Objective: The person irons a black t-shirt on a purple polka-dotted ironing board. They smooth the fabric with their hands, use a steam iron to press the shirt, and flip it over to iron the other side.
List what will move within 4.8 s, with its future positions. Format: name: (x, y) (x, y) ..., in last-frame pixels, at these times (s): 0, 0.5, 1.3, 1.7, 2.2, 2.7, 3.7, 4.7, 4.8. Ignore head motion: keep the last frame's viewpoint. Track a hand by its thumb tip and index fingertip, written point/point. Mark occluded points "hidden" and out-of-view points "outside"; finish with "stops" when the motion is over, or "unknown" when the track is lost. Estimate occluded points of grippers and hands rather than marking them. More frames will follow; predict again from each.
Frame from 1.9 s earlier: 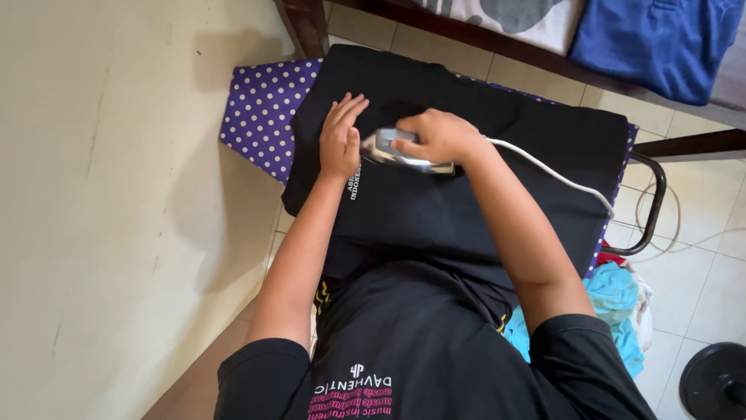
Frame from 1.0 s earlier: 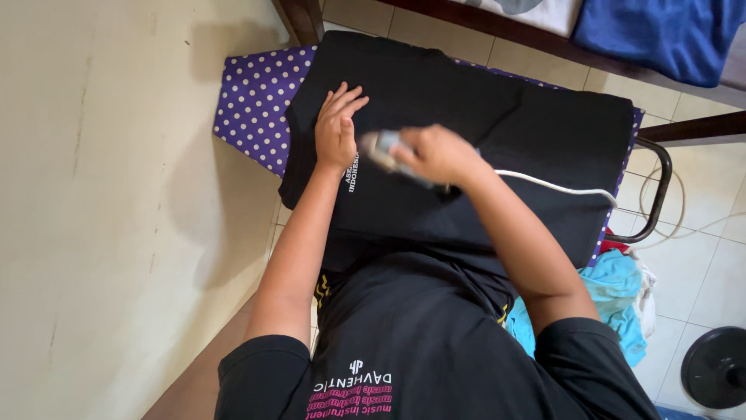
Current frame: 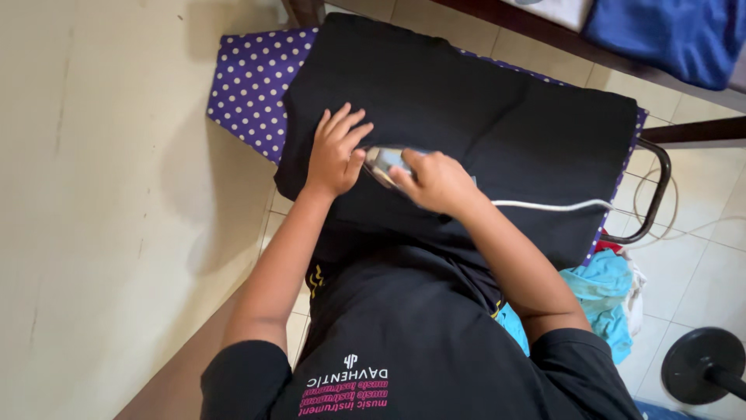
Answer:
light blue and silver iron: (414, 171) (395, 202) (426, 192) (442, 190) (457, 216) (466, 196) (461, 175) (448, 150) (447, 162)
left hand: (364, 149)/(369, 126) (330, 156)/(366, 132) (357, 158)/(372, 135) (367, 163)/(370, 136) (393, 151)/(376, 126) (409, 138)/(402, 106) (409, 136)/(402, 107) (412, 143)/(403, 107) (413, 143)/(403, 105)
right hand: (391, 177)/(406, 174) (371, 220)/(384, 209) (402, 204)/(416, 199) (424, 208)/(435, 197) (445, 232)/(450, 218) (451, 213)/(459, 203) (456, 176)/(469, 177) (445, 141)/(457, 148) (439, 150)/(452, 153)

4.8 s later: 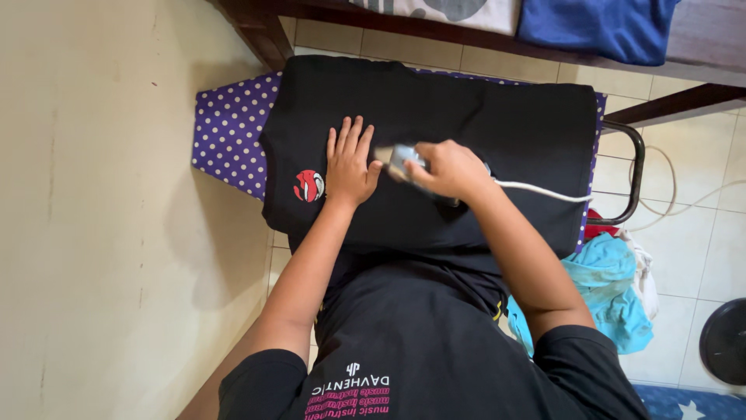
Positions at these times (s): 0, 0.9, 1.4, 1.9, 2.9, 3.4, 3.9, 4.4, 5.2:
light blue and silver iron: (420, 171) (462, 157) (453, 167) (445, 146) (425, 131) (456, 139) (460, 124) (443, 110) (429, 110)
left hand: (383, 160)/(370, 126) (385, 157)/(371, 128) (385, 158)/(371, 128) (385, 157)/(371, 128) (383, 158)/(363, 122) (390, 157)/(371, 120) (407, 119)/(392, 79) (406, 108)/(394, 69) (397, 95)/(379, 54)
right hand: (408, 162)/(423, 162) (458, 152)/(474, 154) (450, 160)/(463, 156) (442, 138)/(456, 138) (421, 117)/(435, 121) (456, 121)/(468, 124) (458, 105)/(473, 113) (443, 85)/(459, 96) (417, 79)/(434, 88)

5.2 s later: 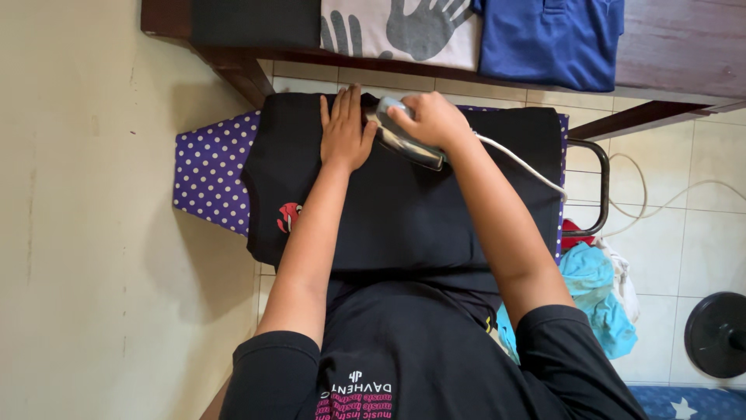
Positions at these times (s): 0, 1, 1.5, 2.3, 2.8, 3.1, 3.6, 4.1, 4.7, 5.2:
light blue and silver iron: (408, 134) (475, 148) (468, 130) (473, 165) (471, 161) (465, 153) (461, 190) (473, 185) (465, 198) (463, 211)
left hand: (376, 121)/(354, 84) (391, 138)/(381, 98) (418, 166)/(406, 126) (416, 167)/(405, 126) (407, 156)/(402, 131) (408, 154)/(402, 136) (413, 154)/(403, 134) (416, 155)/(403, 133) (392, 188)/(387, 156) (405, 197)/(405, 180)
right hand: (393, 106)/(410, 112) (476, 126)/(492, 136) (468, 112)/(484, 122) (474, 148)/(484, 153) (468, 155)/(479, 154) (464, 144)/(476, 145) (454, 182)/(461, 180) (471, 187)/(479, 186) (462, 199)/(473, 195) (453, 225)/(461, 220)

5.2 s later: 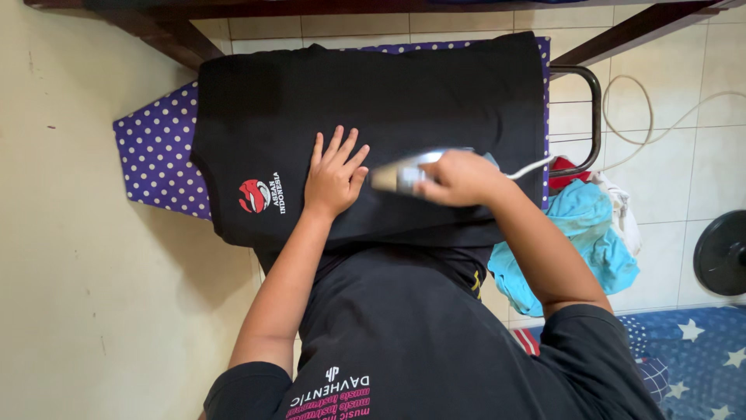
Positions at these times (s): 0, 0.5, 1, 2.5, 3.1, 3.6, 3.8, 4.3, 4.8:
light blue and silver iron: (429, 175) (422, 189) (413, 189) (476, 178) (464, 165) (465, 167) (458, 145) (460, 152) (444, 122)
left hand: (367, 166)/(368, 148) (364, 163)/(365, 147) (362, 174)/(364, 144) (397, 151)/(390, 112) (395, 149)/(390, 113) (393, 147)/(389, 112) (394, 146)/(389, 112) (402, 150)/(387, 109) (395, 149)/(371, 107)
right hand: (418, 191)/(429, 184) (410, 202)/(420, 188) (398, 217)/(403, 199) (464, 206)/(471, 192) (455, 177)/(471, 172) (451, 184)/(462, 170) (449, 146)/(465, 143) (445, 149)/(456, 143) (437, 111)/(455, 116)

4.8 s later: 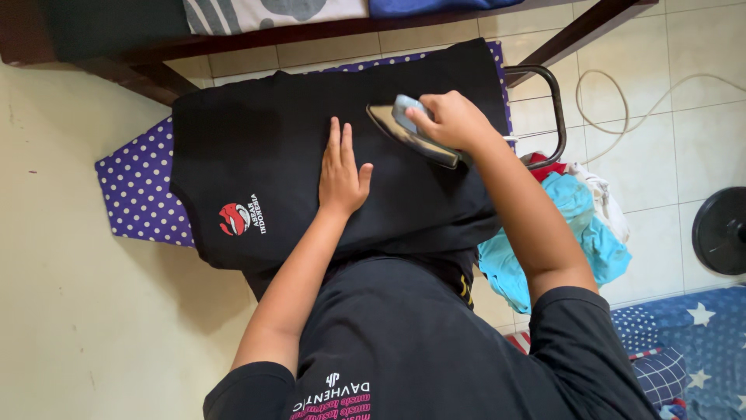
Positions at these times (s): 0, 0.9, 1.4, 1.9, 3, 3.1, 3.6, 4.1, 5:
light blue and silver iron: (415, 131) (411, 140) (446, 117) (421, 113) (390, 99) (389, 106) (400, 100) (480, 91) (457, 109)
left hand: (371, 161)/(345, 125) (374, 160)/(346, 124) (371, 141)/(340, 102) (357, 115)/(334, 78) (358, 116)/(330, 75) (359, 115)/(328, 73) (359, 118)/(339, 77) (360, 115)/(342, 76) (391, 125)/(377, 88)
right hand: (406, 121)/(425, 124) (400, 131)/(413, 128) (439, 86)/(454, 96) (413, 82)/(428, 90) (378, 79)/(398, 84) (375, 88)/(394, 89) (392, 73)/(413, 85) (483, 58)/(494, 72) (457, 72)/(466, 87)

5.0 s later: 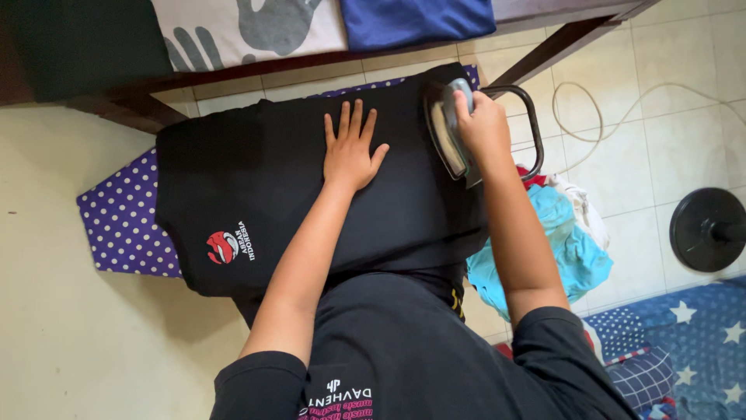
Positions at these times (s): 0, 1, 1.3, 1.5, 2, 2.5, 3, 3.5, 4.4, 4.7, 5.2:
light blue and silver iron: (451, 129) (421, 131) (415, 133) (415, 123) (404, 132) (464, 127) (441, 127) (456, 114) (422, 165) (441, 130) (448, 170)
left hand: (387, 145)/(372, 109) (389, 145)/(366, 104) (384, 140)/(353, 103) (382, 137)/(351, 103) (384, 138)/(351, 101) (383, 142)/(362, 105) (383, 142)/(361, 104) (383, 141)/(361, 104) (384, 151)/(364, 115) (384, 153)/(368, 122) (382, 155)/(372, 124)
right hand: (450, 95)/(460, 109) (417, 107)/(430, 112) (409, 112)/(424, 118) (405, 98)/(423, 108) (390, 109)/(403, 110) (468, 86)/(475, 101) (446, 95)/(456, 104) (460, 70)/(469, 86) (399, 161)/(415, 160) (441, 105)/(451, 112) (444, 154)/(454, 164)

